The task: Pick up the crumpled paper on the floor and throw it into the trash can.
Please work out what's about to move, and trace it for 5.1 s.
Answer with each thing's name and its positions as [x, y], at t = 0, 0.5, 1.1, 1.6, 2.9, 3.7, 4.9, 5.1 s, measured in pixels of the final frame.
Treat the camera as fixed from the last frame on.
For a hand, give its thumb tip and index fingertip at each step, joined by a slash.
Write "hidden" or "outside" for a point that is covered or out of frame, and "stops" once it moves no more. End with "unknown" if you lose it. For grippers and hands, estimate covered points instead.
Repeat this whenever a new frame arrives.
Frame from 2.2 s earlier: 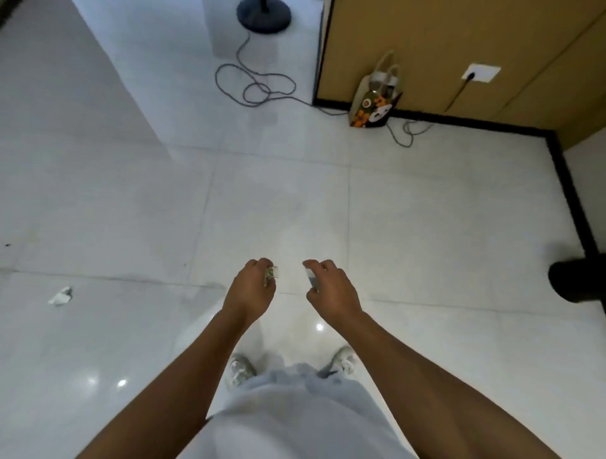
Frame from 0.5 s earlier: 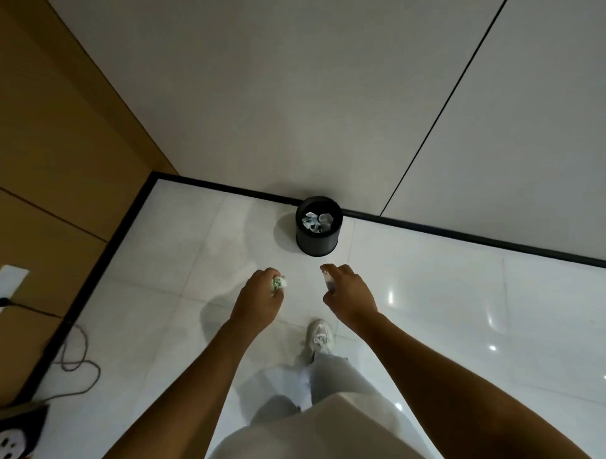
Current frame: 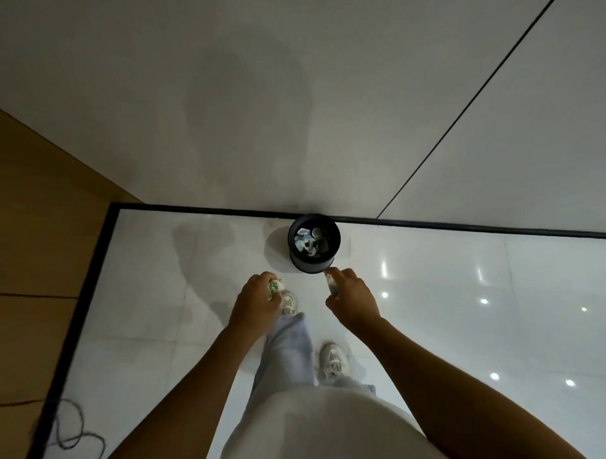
crumpled white paper with green print: [276, 287] [271, 229] [315, 217] hidden hidden hidden hidden hidden
crumpled grey-white paper: [331, 283] [310, 219] hidden hidden hidden hidden hidden hidden
left hand: [278, 289]/[276, 279] [273, 231]/[274, 223] [317, 220]/[317, 210] [350, 240]/[351, 233] outside outside unknown
right hand: [333, 298]/[325, 269] [308, 228]/[309, 209] [332, 246]/[335, 231] [361, 259]/[366, 244] outside outside unknown

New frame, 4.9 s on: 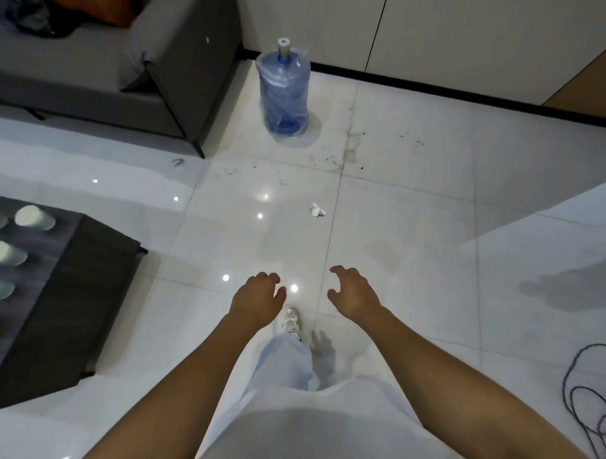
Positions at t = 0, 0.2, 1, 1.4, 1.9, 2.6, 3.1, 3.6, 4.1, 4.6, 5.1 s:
crumpled white paper with teal print: [317, 210] [317, 210] [317, 210] [317, 210] [312, 212] [273, 151] [208, 126] [102, 151] [86, 147] [123, 183] [130, 187]
left hand: [283, 282]/[277, 275] [284, 225]/[279, 222] [297, 144]/[293, 148] [289, 175]/[287, 176] [281, 191]/[280, 192] [271, 148]/[267, 150] [207, 123]/[199, 123] [104, 150]/[95, 145] [87, 143]/[81, 144] [123, 182]/[118, 181] [130, 186]/[126, 185]
right hand: [330, 288]/[332, 267] [329, 237]/[331, 220] [333, 155]/[334, 148] [323, 188]/[325, 181] [312, 214]/[312, 205] [269, 158]/[267, 139] [212, 131]/[197, 111] [143, 125]/[136, 115] [132, 118]/[130, 112] [169, 160]/[165, 155] [176, 165]/[172, 166]

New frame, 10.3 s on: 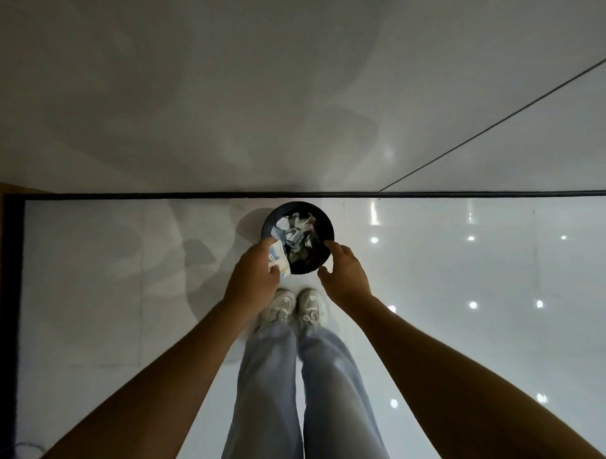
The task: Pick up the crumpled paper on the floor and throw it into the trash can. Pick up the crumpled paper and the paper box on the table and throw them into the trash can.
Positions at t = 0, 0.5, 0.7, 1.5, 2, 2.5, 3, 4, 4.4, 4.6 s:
left hand: [274, 263]/[274, 237] [321, 264]/[317, 246] [370, 306]/[361, 283] outside outside outside outside outside outside outside
right hand: [322, 265]/[327, 239] [360, 283]/[368, 257] [402, 321]/[412, 293] outside outside outside outside outside outside outside

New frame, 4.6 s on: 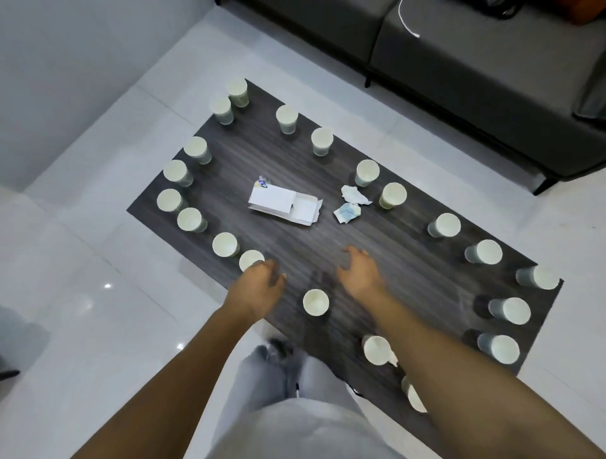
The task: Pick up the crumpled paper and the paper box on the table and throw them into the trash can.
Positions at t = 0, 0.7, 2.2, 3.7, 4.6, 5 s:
crumpled paper with light blue pattern: [347, 213] [341, 212] [301, 218] [432, 449] outside outside
crumpled plain white paper: [355, 195] [355, 195] [348, 192] outside outside outside
left hand: [282, 271]/[275, 276] [304, 232]/[303, 229] [299, 219]/[300, 207] [426, 451]/[449, 446] outside outside
right hand: [339, 266]/[344, 250] [335, 217]/[345, 203] [348, 200]/[350, 183] outside outside outside

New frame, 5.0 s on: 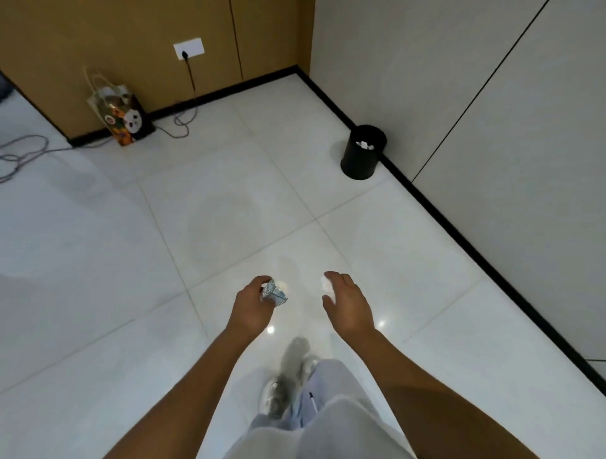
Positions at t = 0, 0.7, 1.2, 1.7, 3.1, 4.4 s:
crumpled paper with light blue pattern: [274, 292] [351, 122] [366, 69] [377, 78] hidden hidden
crumpled plain white paper: [328, 287] [384, 127] [391, 72] [393, 83] hidden hidden
left hand: [271, 297]/[273, 282] [350, 126]/[350, 119] [365, 69]/[365, 68] [374, 76]/[374, 75] [369, 98]/[366, 103] [354, 353]/[349, 365]
right hand: [327, 293]/[326, 270] [383, 131]/[382, 122] [390, 74]/[391, 67] [393, 84]/[391, 81] [375, 91]/[370, 92] [333, 335]/[317, 343]

